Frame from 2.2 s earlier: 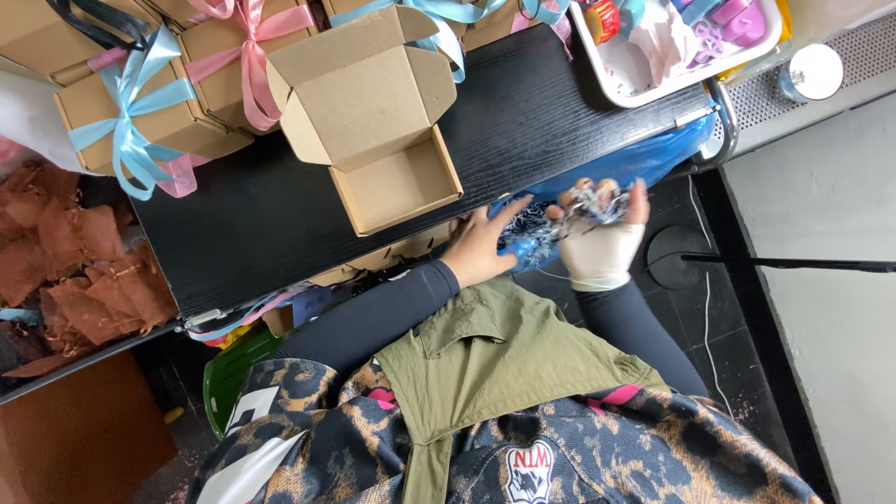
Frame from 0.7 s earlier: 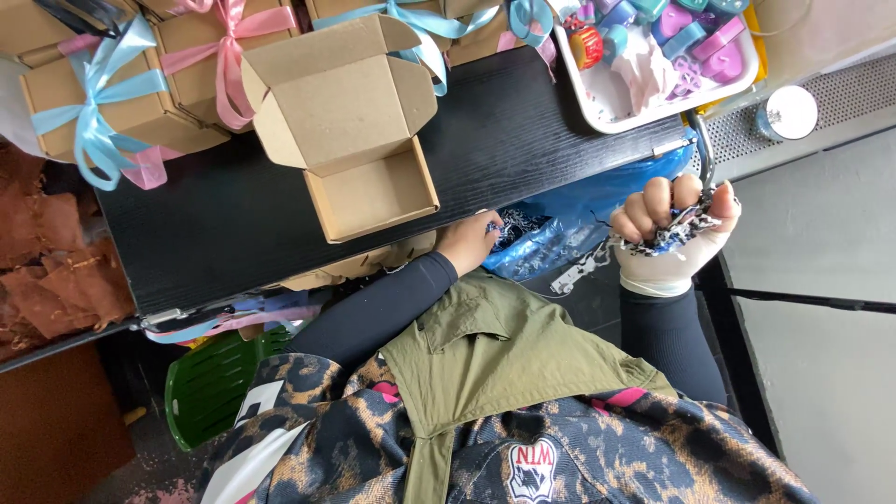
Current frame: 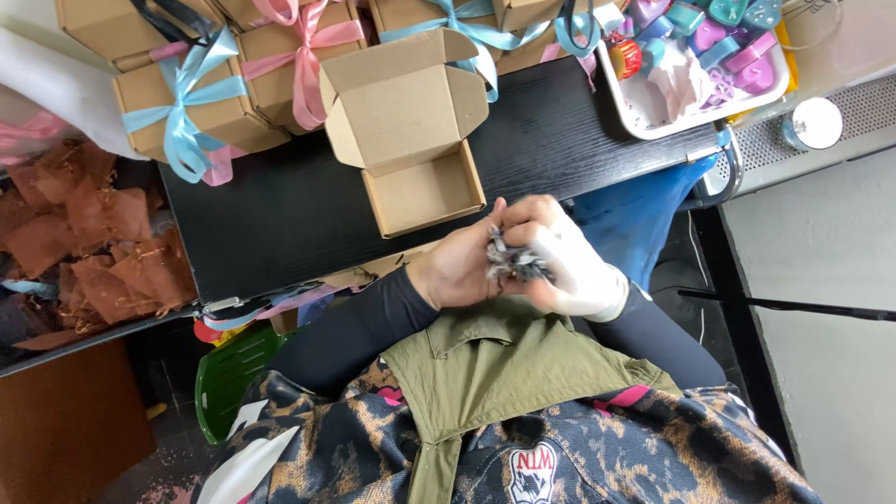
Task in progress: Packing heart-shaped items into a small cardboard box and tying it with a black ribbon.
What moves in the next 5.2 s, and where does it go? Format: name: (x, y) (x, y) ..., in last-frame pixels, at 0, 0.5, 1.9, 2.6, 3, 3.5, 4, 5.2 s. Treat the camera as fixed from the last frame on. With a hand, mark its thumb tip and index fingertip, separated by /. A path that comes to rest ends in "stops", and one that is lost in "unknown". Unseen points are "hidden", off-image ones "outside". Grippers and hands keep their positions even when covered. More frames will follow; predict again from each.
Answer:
open small cardboard box: (413, 154) (413, 154) (398, 163) (406, 165) (414, 165) (412, 169) (422, 162) (429, 163)
bunch of blue, black and white shredded paper: (514, 259) (435, 195) (417, 193) (424, 192) stops
left hand: (494, 203)/(548, 229) (397, 167)/(420, 166) (431, 257)/(417, 208) (442, 252)/(419, 208) (433, 251)/(405, 223) (409, 249)/(397, 240) (421, 255)/(406, 233) (425, 250)/(408, 220)
right hand: (541, 338)/(513, 243) (470, 250)/(476, 222) (449, 248)/(447, 204) (436, 261)/(445, 205) (441, 266)/(454, 224) (457, 248)/(473, 223) (478, 232)/(490, 190) (670, 96)/(676, 83)

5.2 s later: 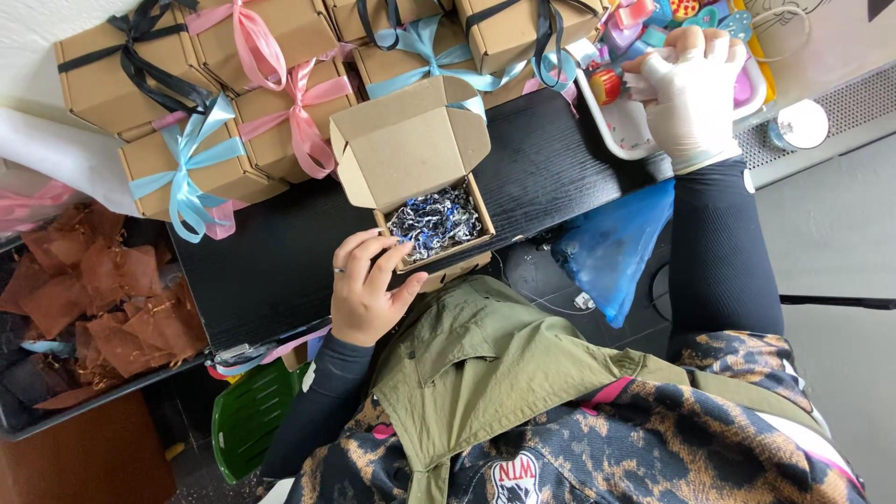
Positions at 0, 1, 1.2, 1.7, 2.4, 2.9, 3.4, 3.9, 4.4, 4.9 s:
crumpled white wipe: (643, 84) (488, 277) (498, 263) (456, 254) (482, 275) (465, 251) (467, 272) (509, 269) (645, 66) (649, 61)
light blue heart-shaped piece: hidden (455, 261) (447, 267) (444, 273) (446, 258) (451, 270) (463, 293) (427, 276) (341, 251) (347, 244)
left hand: (425, 270)/(406, 243) (474, 286)/(460, 226) (437, 280)/(458, 227) (414, 261)/(438, 217) (444, 275)/(436, 243) (448, 295)/(435, 262) (456, 345)/(468, 273) (451, 302)/(433, 249) (357, 255)/(330, 235) (363, 251)/(336, 233)
right hand: (650, 95)/(655, 83) (475, 269)/(457, 264) (490, 292)/(508, 237) (454, 283)/(430, 250) (469, 267)/(469, 254) (491, 230)/(451, 214) (499, 289)/(433, 271) (493, 278)/(504, 283) (622, 63)/(643, 36) (626, 64)/(648, 59)

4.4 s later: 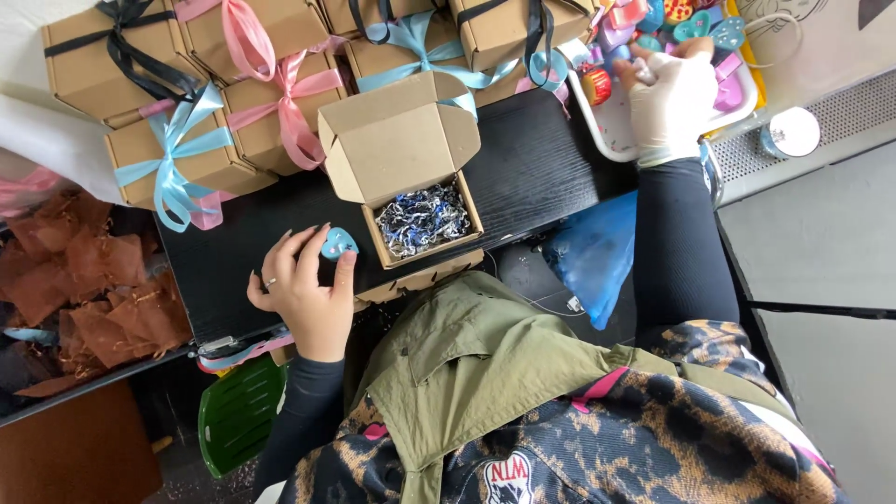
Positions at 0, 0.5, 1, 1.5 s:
crumpled white wipe: (644, 71) (648, 66) (643, 161) (526, 240)
purple-blue heart-shaped piece: (620, 57) (623, 60) (597, 157) (467, 263)
left hand: (353, 250)/(327, 229) (359, 246)/(333, 227) (413, 258)/(400, 225) (479, 284)/(480, 238)
right hand: (622, 68)/(643, 42) (626, 70)/(647, 65) (633, 155)/(620, 158) (497, 255)/(500, 225)

